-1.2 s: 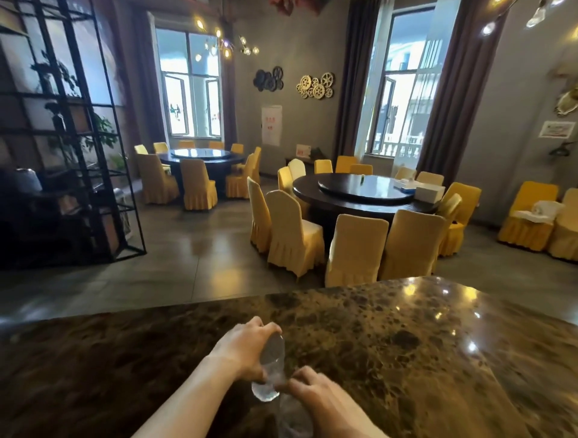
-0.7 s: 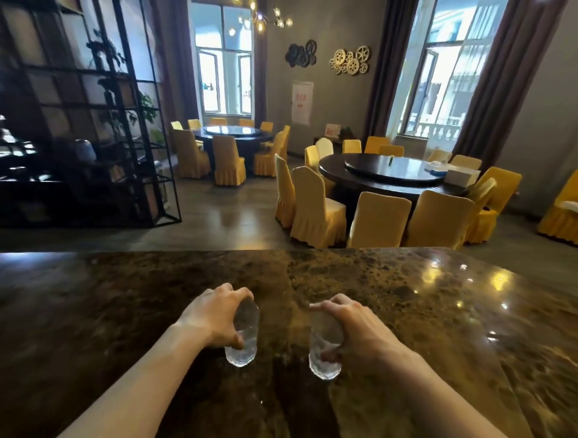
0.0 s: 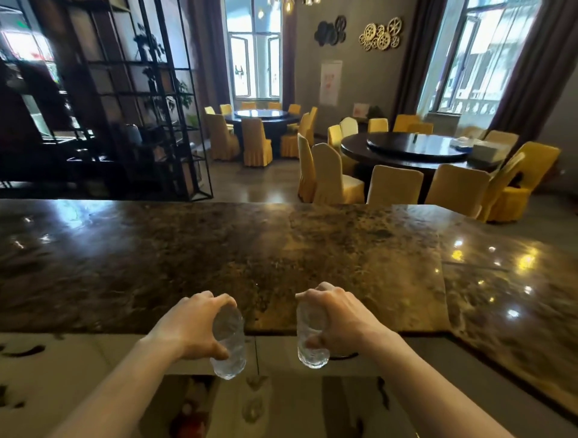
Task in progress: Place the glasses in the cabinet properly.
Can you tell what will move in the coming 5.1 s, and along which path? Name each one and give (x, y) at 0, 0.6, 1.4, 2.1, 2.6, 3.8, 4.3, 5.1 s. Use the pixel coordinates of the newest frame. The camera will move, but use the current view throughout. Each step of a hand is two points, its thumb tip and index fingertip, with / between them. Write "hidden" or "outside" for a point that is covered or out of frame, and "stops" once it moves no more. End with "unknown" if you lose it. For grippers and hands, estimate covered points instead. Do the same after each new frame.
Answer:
clear textured drinking glass: (228, 343) (216, 399) outside outside (278, 416) (279, 411) stops
clear textured drinking glass: (312, 334) (286, 398) outside (293, 431) (285, 386) (274, 378) stops
left hand: (234, 356)/(240, 302) (220, 414)/(231, 354) outside outside/(270, 432) (278, 425)/(281, 399) (277, 421)/(285, 395) (276, 409)/(269, 387) outside/(265, 413)
right hand: (303, 342)/(295, 290) (280, 405)/(277, 350) outside/(301, 425) outside/(291, 412) (280, 392)/(282, 370) (271, 385)/(269, 362) (282, 383)/(290, 370) (275, 419)/(292, 409)

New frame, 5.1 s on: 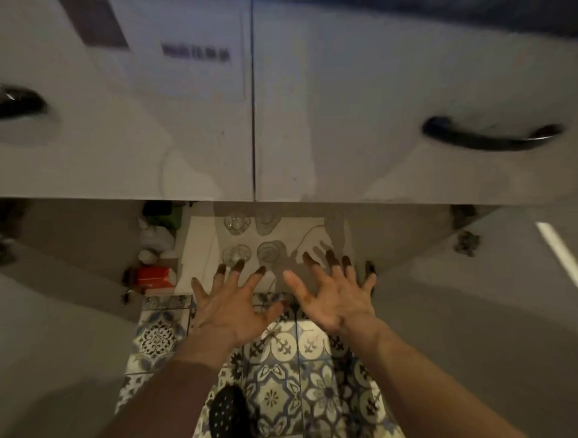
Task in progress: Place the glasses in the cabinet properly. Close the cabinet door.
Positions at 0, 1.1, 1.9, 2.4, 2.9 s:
white cabinet door with black handle: (56, 334) (56, 334) (102, 292) (130, 265) (125, 262)
white cabinet door with black handle: (492, 330) (492, 330) (411, 288) (363, 263) (361, 259)
left hand: (285, 299)/(263, 262) outside/(128, 427) unknown
right hand: (288, 273)/(307, 256) outside unknown

